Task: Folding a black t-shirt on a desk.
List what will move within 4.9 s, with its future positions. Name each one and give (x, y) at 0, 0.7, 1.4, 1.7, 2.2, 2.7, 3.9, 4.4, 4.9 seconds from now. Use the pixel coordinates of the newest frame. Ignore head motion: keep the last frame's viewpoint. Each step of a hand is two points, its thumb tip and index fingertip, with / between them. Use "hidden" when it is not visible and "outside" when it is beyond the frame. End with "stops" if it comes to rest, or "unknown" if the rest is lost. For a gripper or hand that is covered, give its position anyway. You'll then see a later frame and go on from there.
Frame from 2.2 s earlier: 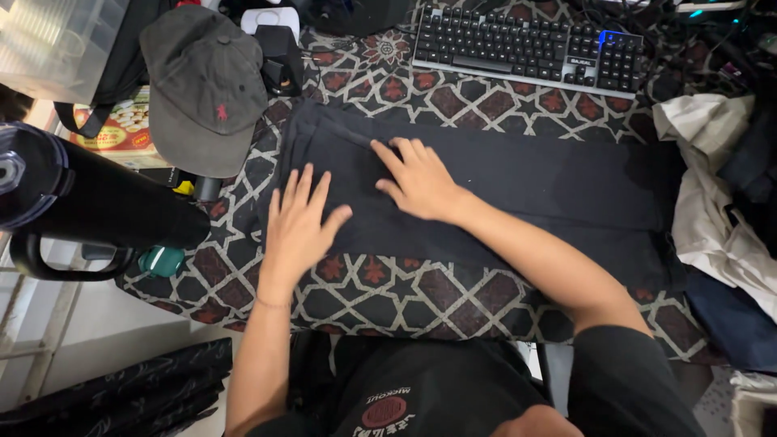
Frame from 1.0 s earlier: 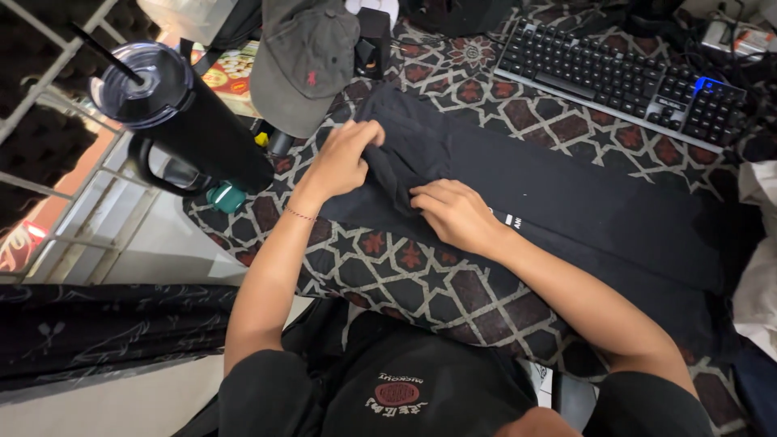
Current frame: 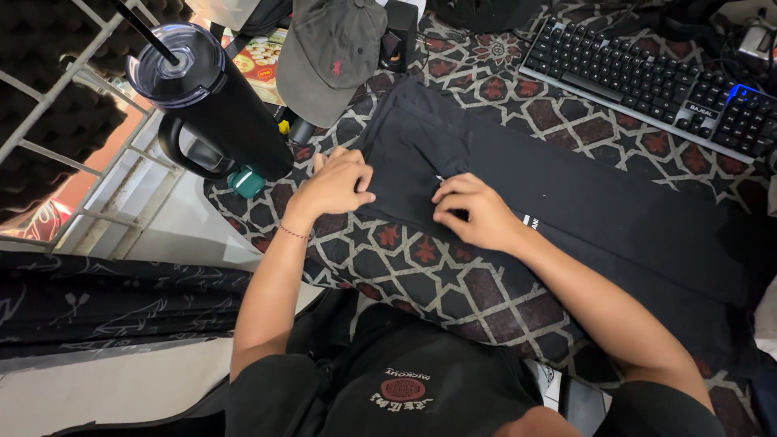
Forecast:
black t-shirt: (549, 218) (548, 217) (547, 219) (551, 214) (560, 232) (568, 241) (557, 236) (564, 233) (543, 236)
left hand: (372, 202)/(358, 195) (431, 194)/(433, 139) (411, 166)/(404, 134) (422, 174)/(414, 121) (443, 119)/(434, 95) (437, 129)/(426, 92) (564, 262)/(598, 224) (654, 278)/(671, 253) (752, 274)/outside
right hand: (442, 215)/(441, 215) (474, 144)/(476, 126) (445, 180)/(448, 152) (430, 208)/(438, 149) (529, 221)/(547, 174) (559, 230)/(581, 187) (749, 246)/(774, 235) (739, 275)/outside (726, 395)/(776, 416)

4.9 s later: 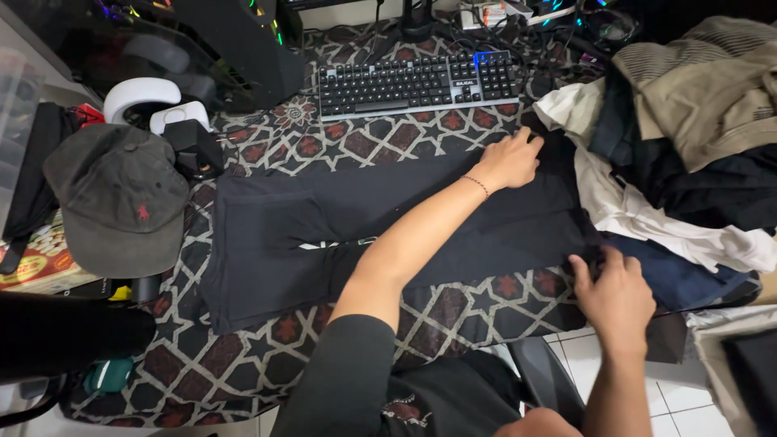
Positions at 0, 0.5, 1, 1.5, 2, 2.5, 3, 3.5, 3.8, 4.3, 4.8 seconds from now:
black t-shirt: (403, 226) (409, 221) (406, 223) (407, 222) (410, 225) (413, 223) (390, 226) (338, 235) (331, 233) stops
left hand: (537, 165)/(542, 143) (547, 150)/(549, 135) (554, 142)/(555, 134) (552, 136)/(560, 126) (550, 135)/(558, 128) (540, 121)/(550, 113) (490, 103)/(503, 101) (396, 109)/(405, 110) (368, 133)/(376, 133) (354, 146)/(360, 145) (342, 158)/(347, 157)
right hand: (572, 258)/(604, 250) (585, 245)/(620, 230) (589, 248)/(620, 231) (597, 252)/(619, 231) (602, 253)/(609, 247) (600, 250)/(606, 246) (528, 243)/(533, 231) (422, 241)/(426, 232) (390, 252)/(391, 239) (375, 261)/(373, 250) (361, 287)/(356, 273)

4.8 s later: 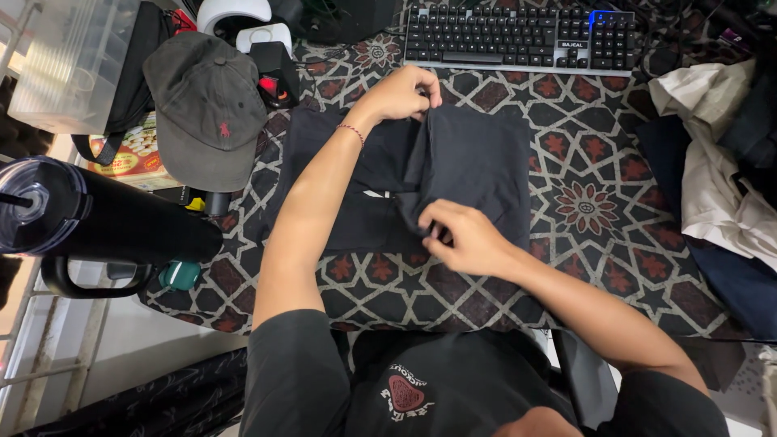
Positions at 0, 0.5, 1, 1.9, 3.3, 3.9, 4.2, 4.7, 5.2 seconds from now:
black t-shirt: (403, 180) (404, 182) (404, 186) (403, 173) (304, 175) (316, 170) (320, 170) (467, 175) (470, 202)
left hand: (427, 106)/(433, 105) (424, 111)/(425, 116) (444, 184)/(450, 158) (534, 244)/(536, 229) (284, 233)/(268, 212) (376, 241)/(376, 212) (338, 224)/(328, 197) (329, 123)/(347, 107) (410, 157)/(394, 139)
right hand: (428, 243)/(426, 228) (414, 268)/(401, 238) (532, 176)/(547, 161) (518, 111)/(519, 106) (315, 98)/(317, 86) (389, 121)/(372, 117) (390, 104)/(382, 95) (573, 39)/(563, 50) (551, 159)/(546, 146)

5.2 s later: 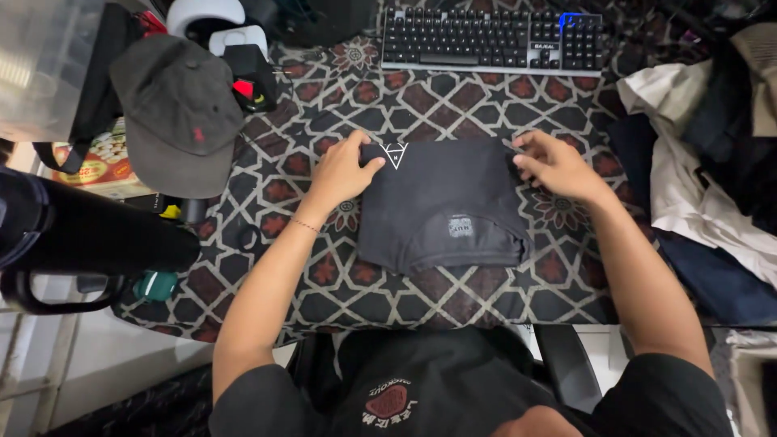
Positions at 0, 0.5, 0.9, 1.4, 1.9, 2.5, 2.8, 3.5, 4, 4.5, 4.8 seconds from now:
black t-shirt: (442, 204) (445, 209) (440, 205) (439, 207) (439, 207) (440, 201) (440, 203) (444, 205) (445, 202) (442, 206) (438, 177)
left hand: (382, 162)/(365, 144) (384, 155)/(375, 146) (361, 152)/(365, 145) (373, 143)/(366, 159) (371, 148)/(359, 141) (420, 240)/(412, 175) (414, 238)/(397, 161) (419, 182)/(415, 140) (425, 171)/(418, 127) (392, 171)/(389, 146) (406, 122)/(419, 85)
right hand: (518, 160)/(513, 148) (515, 174)/(513, 152) (503, 149)/(490, 136) (512, 136)/(508, 148) (496, 160)/(508, 147) (497, 146)/(502, 125) (496, 145)/(492, 140) (470, 174)/(472, 132) (464, 178)/(464, 134) (481, 166)/(482, 139) (500, 175)/(495, 142)

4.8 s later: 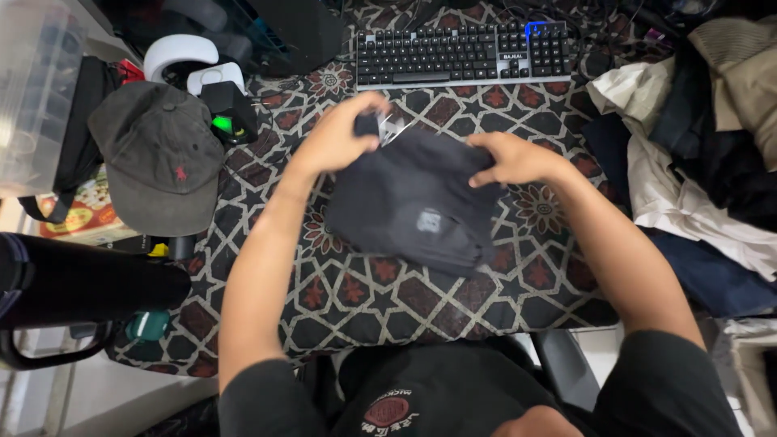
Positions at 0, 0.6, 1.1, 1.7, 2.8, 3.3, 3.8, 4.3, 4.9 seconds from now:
black t-shirt: (415, 194) (461, 187) (456, 191) (464, 186) (439, 191) (443, 187) (440, 183) (442, 183) (435, 186)
left hand: (378, 144)/(388, 108) (534, 263)/(553, 234) (532, 256)/(520, 231) (466, 203)/(485, 194) (378, 262)/(393, 247) (370, 166)/(361, 149) (386, 133)/(379, 131) (381, 136)/(376, 126) (437, 251)/(435, 187)
right hand: (475, 188)/(468, 155) (556, 203)/(558, 195) (530, 166)/(497, 147) (541, 136)/(538, 126) (509, 247)/(505, 239) (497, 155)/(500, 139) (508, 134)/(514, 131) (507, 135)/(513, 133) (469, 205)/(480, 154)

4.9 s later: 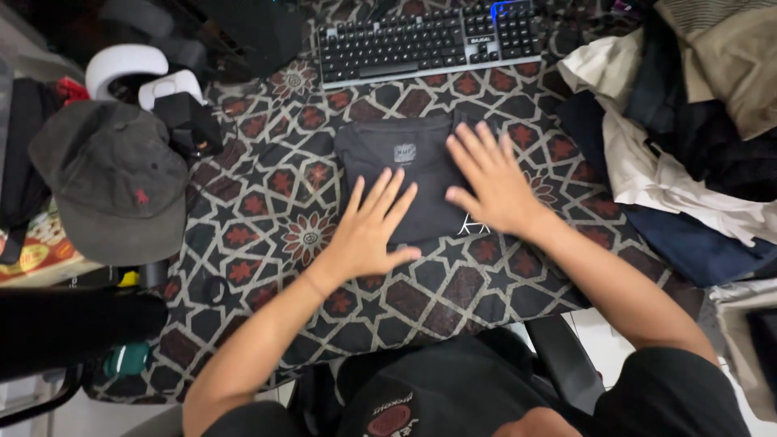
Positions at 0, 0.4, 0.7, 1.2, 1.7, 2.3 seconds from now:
black t-shirt: (410, 180) (431, 168) (464, 164) outside outside outside
left hand: (419, 247)/(410, 181) (378, 225)/(392, 199) (396, 190)/(404, 182) (762, 240)/outside unknown
right hand: (448, 195)/(454, 140) (487, 219)/(474, 184) (540, 204)/(527, 170) outside outside outside

